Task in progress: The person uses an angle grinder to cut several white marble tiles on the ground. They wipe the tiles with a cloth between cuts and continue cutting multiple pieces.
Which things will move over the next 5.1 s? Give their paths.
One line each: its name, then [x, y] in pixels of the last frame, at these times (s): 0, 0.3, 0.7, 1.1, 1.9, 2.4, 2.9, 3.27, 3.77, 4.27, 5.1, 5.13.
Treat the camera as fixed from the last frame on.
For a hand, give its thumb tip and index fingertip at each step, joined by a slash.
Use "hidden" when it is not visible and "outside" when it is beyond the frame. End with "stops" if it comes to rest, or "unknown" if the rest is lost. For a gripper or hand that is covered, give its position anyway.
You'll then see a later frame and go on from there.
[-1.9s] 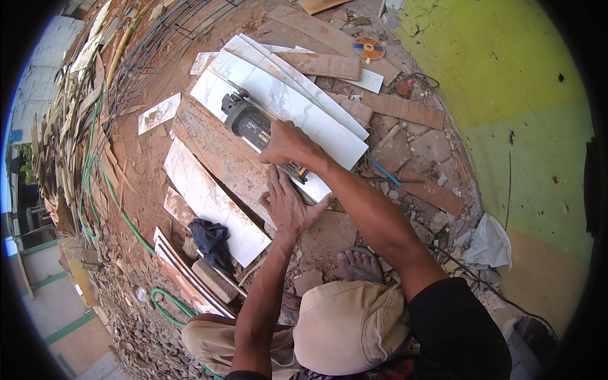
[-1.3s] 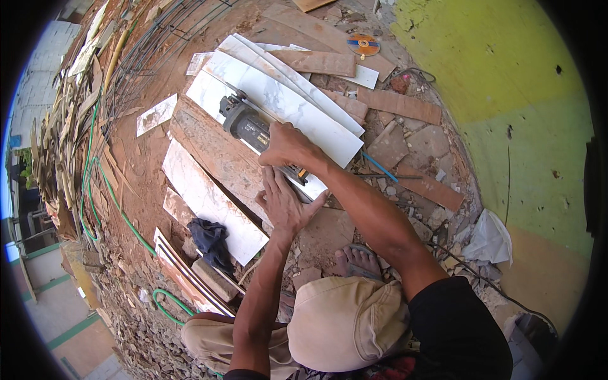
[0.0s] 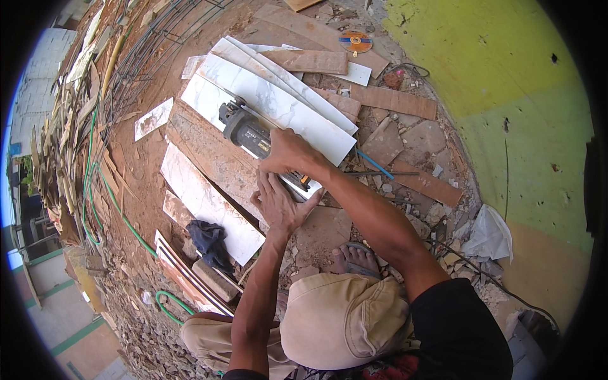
angle grinder: [254, 136] [255, 138] [257, 140] [259, 142] [267, 147] [270, 151] [274, 153] [276, 155] [280, 158] [282, 160] [290, 168] [290, 168]
narrow white marble tile strip: [230, 123] [230, 123] [230, 124] [229, 124] [230, 125] [231, 124] [232, 125] [233, 125] [235, 126] [237, 128] [241, 133] [241, 133]
right hand: [265, 165]/[279, 146] [271, 168]/[281, 148] [272, 171]/[284, 153] [274, 171]/[288, 153] [285, 176]/[295, 159] [288, 182]/[298, 163] [295, 183]/[302, 166] [296, 184]/[305, 165] [299, 187]/[308, 166] [306, 189]/[311, 170] [312, 198]/[319, 176] [312, 199]/[319, 176]

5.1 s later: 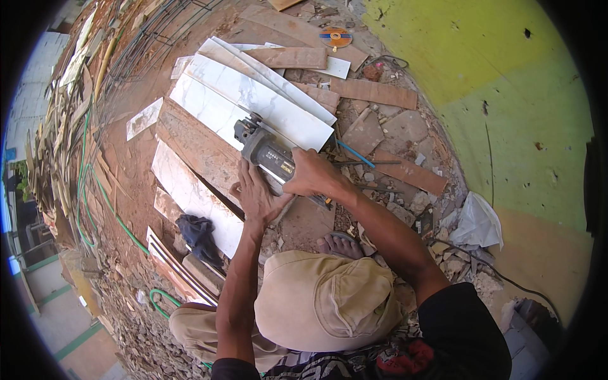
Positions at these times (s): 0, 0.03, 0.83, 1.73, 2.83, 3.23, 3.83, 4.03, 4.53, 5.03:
angle grinder: [272, 157] [272, 157] [277, 157] [284, 162] [288, 164] [289, 165] [294, 169] [294, 169] [301, 172] [299, 172]
right hand: [293, 185]/[300, 164] [293, 185]/[301, 164] [288, 193]/[305, 165] [300, 189]/[309, 168] [308, 192]/[315, 171] [309, 194]/[316, 172] [314, 198]/[320, 177] [314, 197]/[320, 176] [319, 201]/[326, 178] [318, 201]/[325, 179]

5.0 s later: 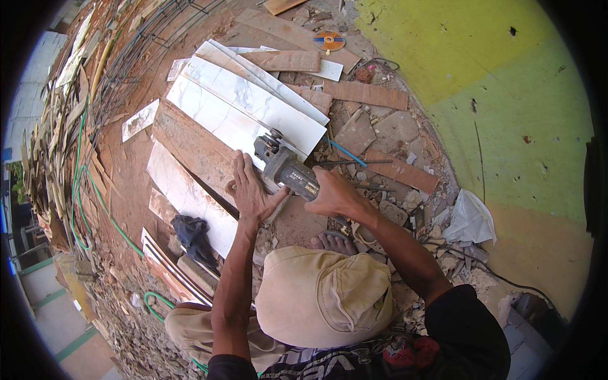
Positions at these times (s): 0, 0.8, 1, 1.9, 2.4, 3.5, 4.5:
angle grinder: [294, 174] [284, 166] [288, 169] [299, 177] [300, 178] [311, 184] [312, 185]
right hand: [312, 202]/[318, 181] [302, 193]/[309, 172] [306, 196]/[313, 175] [319, 205]/[325, 184] [321, 205]/[325, 185] [328, 213]/[333, 192] [328, 213]/[333, 191]

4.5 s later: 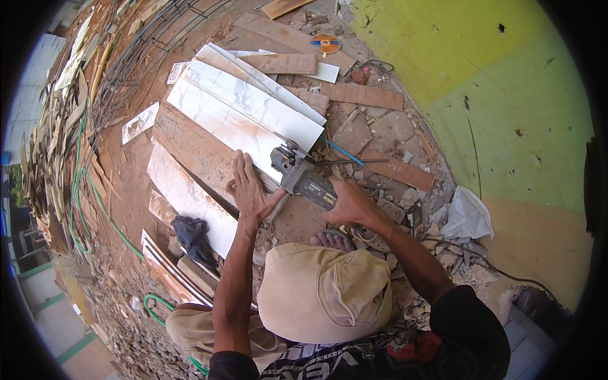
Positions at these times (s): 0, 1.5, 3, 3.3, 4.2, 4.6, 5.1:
angle grinder: [311, 184] [293, 166] [313, 181] [318, 181] [344, 123] [388, 103] [389, 115]
left hand: [289, 186]/[244, 154] [283, 189]/[241, 156] [287, 190]/[241, 156] [286, 189]/[241, 155] [364, 199]/[351, 181] [265, 125]/[230, 146] [259, 122]/[226, 146]
right hand: [327, 211]/[331, 190] [308, 198]/[311, 180] [326, 215]/[331, 195] [328, 213]/[333, 193] [345, 148]/[353, 141] [389, 134]/[411, 122] [391, 137]/[417, 127]

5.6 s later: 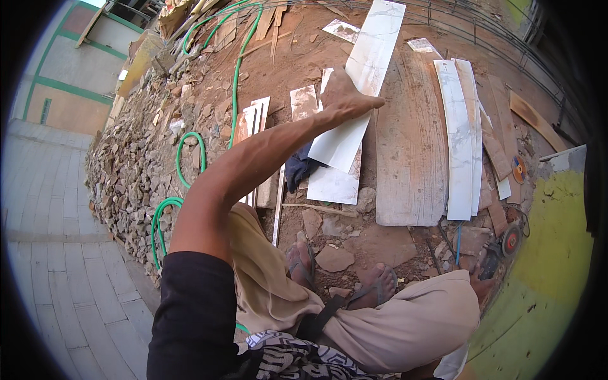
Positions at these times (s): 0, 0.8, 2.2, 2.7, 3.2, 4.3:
angle grinder: [497, 252] [500, 251] [491, 264] stops
narrow white marble tile strip: [359, 85] [233, 177] stops
wide white marble tile: [336, 171] [336, 171] [341, 131] [340, 127] [381, 131] [411, 140]
dark blue cloth: [299, 166] [299, 166] [299, 166] [299, 166] [299, 166] [333, 120]
left hand: [378, 104]/[346, 79] [242, 197]/[222, 179] [325, 183]/[308, 179] [306, 161]/[310, 184] [352, 187]/[357, 199] [327, 107]/[330, 106]
right hand: [477, 267]/[489, 277] [390, 270]/[399, 271] [357, 198]/[366, 180] [358, 150]/[363, 162] [409, 172]/[414, 183] [420, 169]/[429, 156]

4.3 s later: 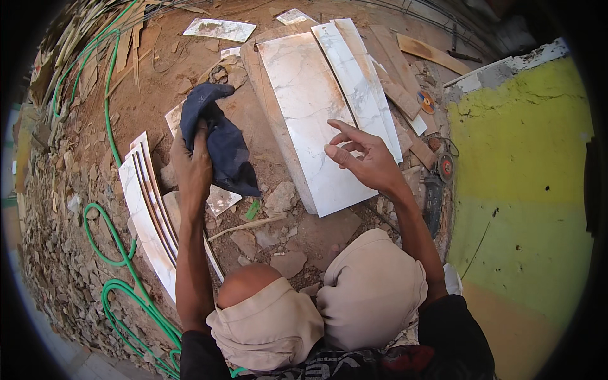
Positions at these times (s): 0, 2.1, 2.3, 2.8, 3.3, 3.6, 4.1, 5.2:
dark blue cloth: [219, 138] [336, 154] [326, 132] [312, 44] [336, 73] [316, 118] [385, 191] [335, 209]
left hand: [205, 123]/[208, 119] [265, 195]/[264, 188] [264, 194]/[263, 187] [253, 195]/[251, 189] [252, 196]/[249, 188] [256, 196]/[251, 187] [265, 195]/[259, 184] [257, 194]/[253, 185]
right hand: [332, 148]/[334, 129] [343, 204]/[319, 179] [315, 147]/[304, 118] [293, 31]/[296, 19] [331, 39]/[338, 26] [309, 104]/[304, 75] [394, 173]/[400, 161] [344, 220]/[319, 208]

